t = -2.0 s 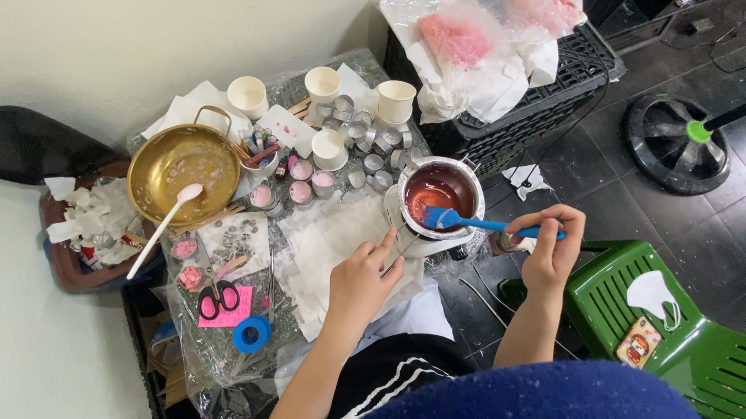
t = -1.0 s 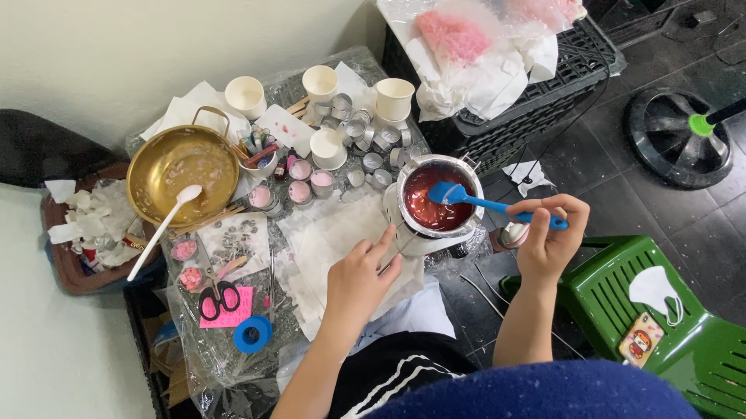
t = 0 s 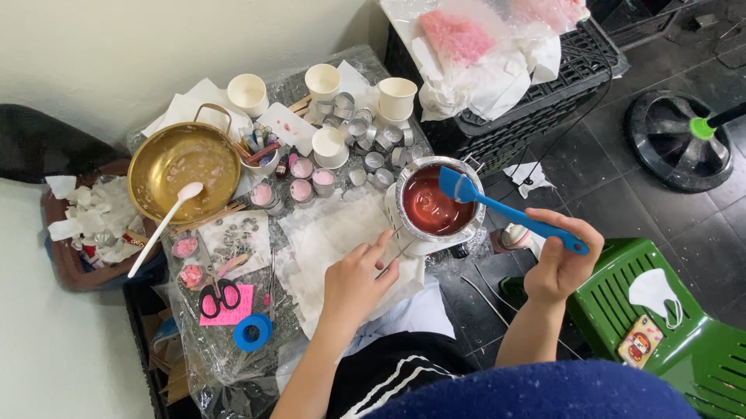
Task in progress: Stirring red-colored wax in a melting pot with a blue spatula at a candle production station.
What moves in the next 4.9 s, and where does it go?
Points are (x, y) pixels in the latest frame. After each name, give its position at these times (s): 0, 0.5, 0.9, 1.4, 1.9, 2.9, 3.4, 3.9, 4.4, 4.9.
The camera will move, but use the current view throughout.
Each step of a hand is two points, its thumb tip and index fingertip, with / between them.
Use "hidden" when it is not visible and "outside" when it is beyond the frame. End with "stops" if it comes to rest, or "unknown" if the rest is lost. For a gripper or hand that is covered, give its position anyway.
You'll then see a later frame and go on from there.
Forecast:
blue silicone spatula: (511, 213) (496, 216) (493, 218) (449, 219) (376, 248) (342, 244) stops
steel melting pot with wire handle: (439, 200) (439, 200) (440, 197) (393, 206) (334, 238) (306, 226) (298, 227) (291, 228) (278, 228) (278, 228)
left hand: (396, 263)/(391, 232) (397, 253)/(387, 226) (408, 250)/(391, 233) (369, 270)/(348, 254) (329, 303)/(307, 291) (315, 288)/(292, 281) (313, 288)/(290, 281) (312, 289)/(291, 281) (311, 288)/(290, 274) (308, 306)/(285, 294)
right hand: (556, 236)/(568, 222) (529, 224)/(534, 216) (530, 223)/(533, 218) (485, 223)/(490, 219) (398, 255)/(400, 250) (360, 265)/(362, 257) (357, 266)/(359, 258) (355, 269)/(356, 261) (354, 273)/(355, 267) (354, 274)/(356, 267)

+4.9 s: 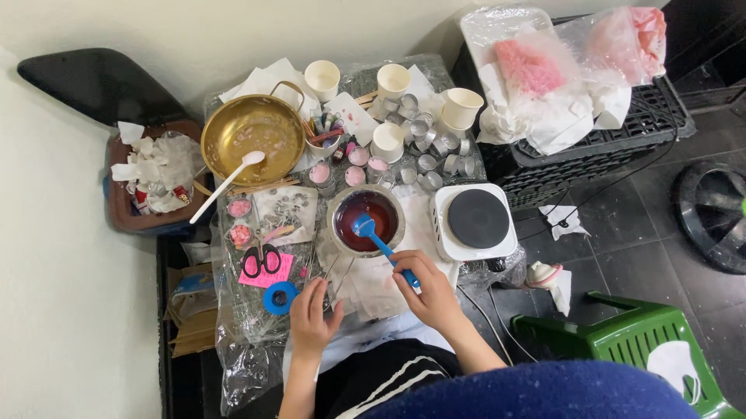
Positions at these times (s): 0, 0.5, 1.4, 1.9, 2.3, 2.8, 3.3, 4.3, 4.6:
blue silicone spatula: (386, 249) (378, 235) (375, 233) stops
left hand: (338, 298)/(321, 281) (338, 295)/(324, 274) (334, 287)/(309, 264) (333, 287)/(310, 264) (331, 286)/(311, 264) stops
right hand: (394, 277)/(397, 271) (397, 255)/(399, 243) (384, 243)/(389, 236) stops

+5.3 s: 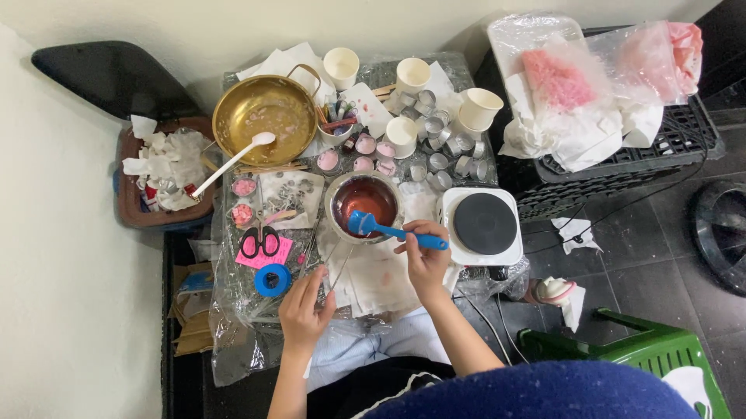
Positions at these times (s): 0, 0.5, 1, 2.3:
blue silicone spatula: (395, 233) (389, 235) (407, 239) (423, 242)
steel melting pot with wire handle: (364, 207) (349, 214) (364, 222) (379, 231)
left hand: (330, 288)/(320, 265) (303, 292)/(296, 269) (333, 268)/(316, 253) (337, 273)/(317, 259)
right hand: (408, 235)/(417, 229) (401, 230)/(406, 230) (420, 234)/(420, 234) (438, 229)/(433, 233)

